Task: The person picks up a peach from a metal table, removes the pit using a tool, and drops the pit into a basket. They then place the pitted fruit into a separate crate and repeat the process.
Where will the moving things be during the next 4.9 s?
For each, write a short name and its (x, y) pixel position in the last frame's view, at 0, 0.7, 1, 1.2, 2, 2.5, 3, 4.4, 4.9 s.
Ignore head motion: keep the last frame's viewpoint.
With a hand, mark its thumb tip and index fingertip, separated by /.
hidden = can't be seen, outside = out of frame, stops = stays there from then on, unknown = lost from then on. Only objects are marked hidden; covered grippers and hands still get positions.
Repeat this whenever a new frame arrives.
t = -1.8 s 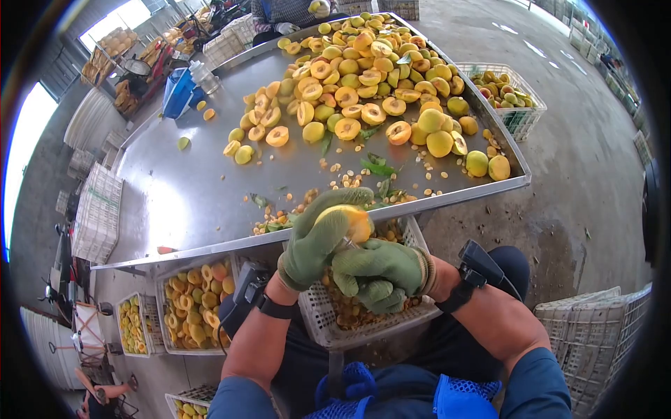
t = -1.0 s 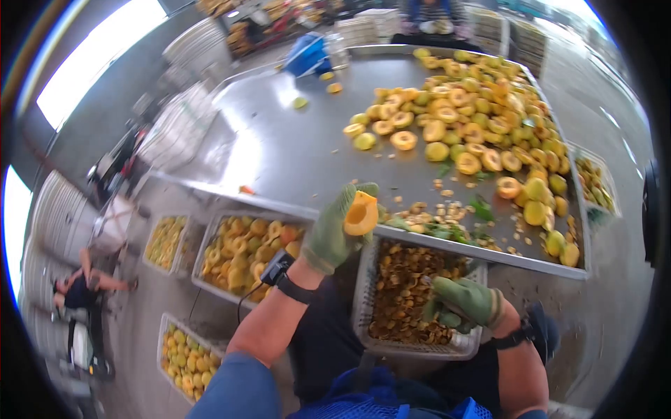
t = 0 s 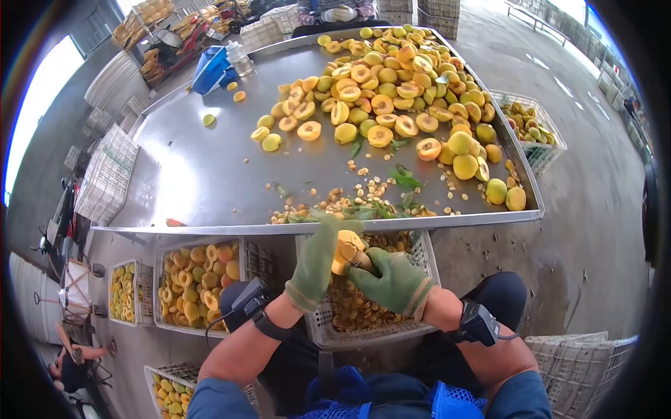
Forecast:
metal pitting tool: (362, 259) (365, 261) (366, 265) (365, 266) (368, 260) (367, 266) hidden (385, 297) (429, 215)
yellow peach half: (346, 251) (358, 256) (356, 253) (341, 246) (357, 259) (362, 255) (286, 243) hidden hidden
yellow peach half: (380, 136) (380, 136) (380, 136) (380, 136) (380, 136) (380, 136) (380, 136) (380, 136) (383, 173)
left hand: (324, 219)/(357, 227) (353, 232)/(371, 240) (341, 224)/(363, 233) (323, 216)/(352, 221) (357, 237)/(373, 242) (350, 237)/(365, 241) (268, 225)/(289, 219) (376, 133)/(361, 120) (396, 172)/(399, 168)
right hand: (351, 272)/(361, 267) (356, 272)/(361, 273) (355, 279)/(363, 286) (360, 278)/(376, 293) (360, 271)/(367, 271) (357, 276)/(372, 295) (390, 288)/(400, 285) (386, 304)/(395, 302) (422, 230)/(426, 224)

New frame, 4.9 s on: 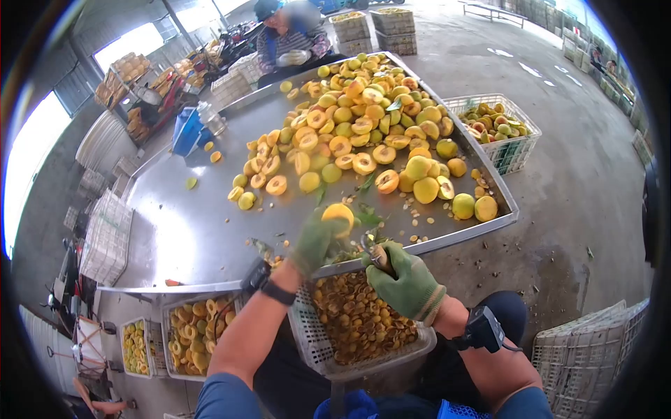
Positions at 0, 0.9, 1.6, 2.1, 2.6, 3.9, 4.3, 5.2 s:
metal pitting tool: (376, 253) (335, 274) (334, 275) (337, 310) (358, 338) (343, 269) (334, 281) (339, 299)
yellow peach half: (338, 219) (326, 264) (323, 263) (306, 275) hidden hidden hidden hidden
orange-yellow peach half: (364, 163) (364, 163) (364, 163) (364, 163) (364, 163) (327, 260) (325, 274) (333, 283)
left hand: (344, 218)/(350, 212) (335, 275)/(332, 253) (310, 259)/(325, 248) (309, 276)/(309, 263) (186, 318)/(182, 309) (308, 248)/(328, 235) (309, 261)/(325, 255) (321, 279)/(330, 263)
right hand: (370, 269)/(376, 262) (331, 284)/(343, 276) (327, 288)/(333, 305) (347, 324)/(358, 328) (356, 356)/(366, 349) (340, 279)/(351, 278) (331, 294)/(342, 288) (330, 315)/(338, 321)

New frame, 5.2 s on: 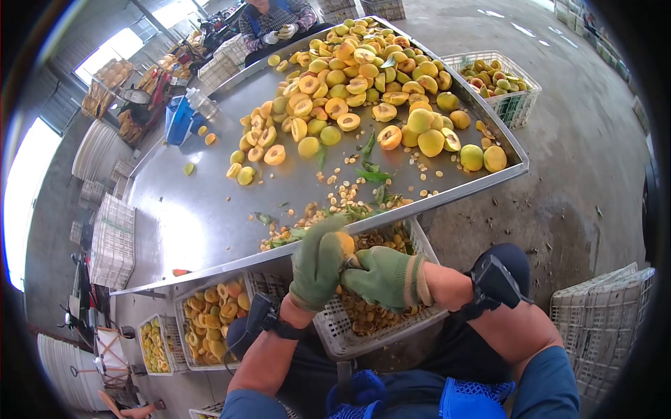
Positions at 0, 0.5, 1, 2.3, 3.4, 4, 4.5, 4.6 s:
metal pitting tool: (351, 262) (351, 260) (360, 263) (355, 265) (350, 267) (351, 278) (358, 274) (359, 273)
orange-yellow peach half: (343, 245) (333, 246) (345, 253) (336, 251) (329, 253) (316, 271) (323, 276) (314, 269)
left hand: (330, 240)/(338, 223) (329, 247)/(337, 226) (346, 257)/(351, 235) (342, 248)/(353, 233) (324, 252)/(336, 230) (336, 267)/(343, 235) (346, 279)/(348, 243) (337, 272)/(349, 243)
right hand: (343, 280)/(353, 287) (343, 280)/(358, 293) (351, 288)/(357, 297) (350, 285)/(365, 301) (340, 289)/(349, 304) (353, 297)/(361, 305) (360, 301)/(368, 307) (356, 303)/(363, 307)

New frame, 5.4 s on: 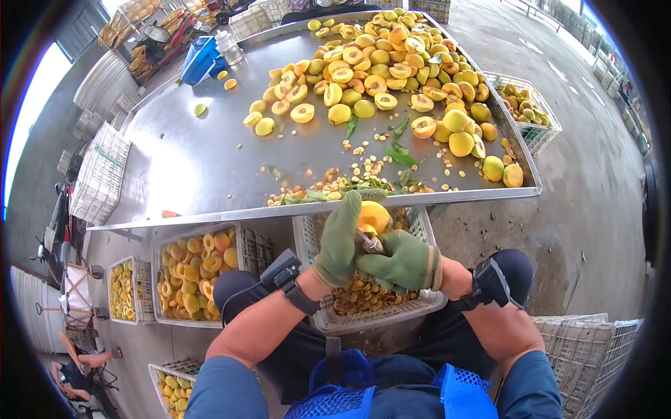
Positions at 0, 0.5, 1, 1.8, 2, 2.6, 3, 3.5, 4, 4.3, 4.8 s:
metal pitting tool: (371, 243) (398, 234) (384, 265) (377, 282) (385, 271) (416, 186) (390, 192) (379, 203) (377, 207) (374, 212) (377, 215)
orange-yellow peach half: (370, 219) (363, 225) (213, 232) hidden hidden hidden hidden hidden hidden hidden hidden
yellow-green peach half: (339, 114) (339, 114) (339, 114) (339, 114) (339, 114) (342, 135) (357, 191) (356, 197) stops
green peach leaf: (351, 127) (351, 127) (351, 127) (351, 127) (351, 127) (322, 124) (339, 177) (353, 198) (359, 191) (356, 190) (364, 193)
left hand: (348, 193)/(376, 196) (346, 201)/(374, 205) (189, 224)/(216, 213) (186, 254)/(188, 245) (283, 161)/(281, 145) (339, 113)/(354, 122) (361, 183)/(369, 173) (358, 177)/(376, 180) (371, 185)/(377, 178) (365, 184)/(369, 175) (374, 189)/(378, 179)
right hand: (360, 264)/(367, 272) (389, 260)/(392, 281) (382, 278)/(398, 282) (378, 295)/(383, 288) (384, 285)/(392, 280) (409, 200)/(422, 204) (386, 203)/(390, 200) (377, 214)/(380, 205) (376, 222)/(379, 216) (370, 227)/(369, 224) (376, 231)/(372, 226)

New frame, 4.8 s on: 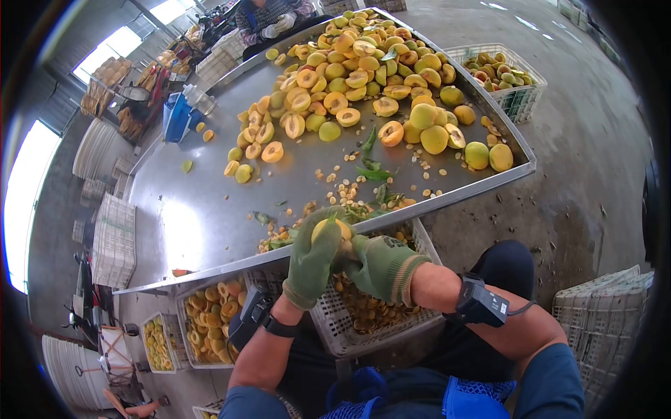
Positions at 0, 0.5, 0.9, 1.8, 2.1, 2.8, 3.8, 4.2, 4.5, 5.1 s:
metal pitting tool: (347, 248) (343, 249) (347, 251) (346, 252) (353, 262) (352, 268) (360, 269) (353, 257) (357, 247) (353, 262)
yellow-green peach half: (331, 233) (331, 234) (331, 236) (325, 237) (332, 245) (339, 247) (355, 254) (351, 243) (347, 230) (350, 244)
green peach leaf: (330, 228) (331, 227) (331, 226) (332, 230) (348, 239) (342, 241) (361, 244) (356, 234) (356, 224) hidden
left hand: (331, 227)/(338, 213) (335, 226)/(343, 217) (332, 230)/(338, 218) (327, 243)/(330, 212) (338, 247)/(344, 223) (330, 248)/(334, 222) (340, 238)/(359, 229) (335, 231)/(341, 212) (317, 228)/(322, 218) (324, 224)/(350, 224)
right hand: (347, 266)/(346, 260) (346, 270)/(346, 256) (339, 273)/(347, 283) (333, 273)/(343, 288) (339, 284)/(354, 296) (339, 293)/(349, 306) (351, 296)/(364, 307) (341, 280)/(353, 297) (346, 269)/(354, 290) (340, 278)/(353, 297)

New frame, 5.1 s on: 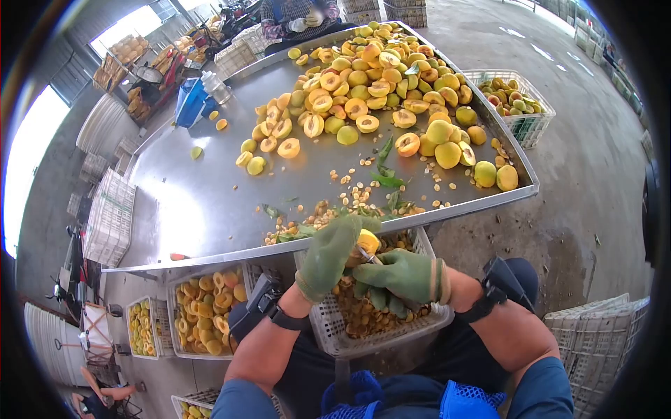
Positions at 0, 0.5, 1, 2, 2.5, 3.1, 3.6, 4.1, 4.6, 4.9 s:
metal pitting tool: (370, 258) (369, 260) (371, 259) (374, 257) (381, 259) (379, 258) (377, 261) (379, 254) (381, 267) (387, 267)
yellow-green peach half: (365, 242) (365, 242) (365, 239) (373, 242) (381, 245) (382, 242) (375, 243) (382, 235) (375, 244) (382, 247)
left hand: (347, 218)/(369, 222) (347, 224)/(365, 221) (354, 233)/(358, 222) (360, 226)/(377, 227) (374, 226)/(388, 234) (367, 220)/(388, 227) (353, 231)/(376, 224) (369, 209)/(387, 215) (349, 228)/(373, 217) (358, 228)/(387, 221)
right hand: (357, 272)/(366, 292) (357, 273)/(361, 282) (374, 280)/(369, 278) (362, 271)/(371, 287) (371, 278)/(374, 286) (369, 277)/(372, 282) (362, 281)/(368, 295) (368, 268)/(371, 278) (371, 287)/(376, 299) (377, 289)/(385, 306)

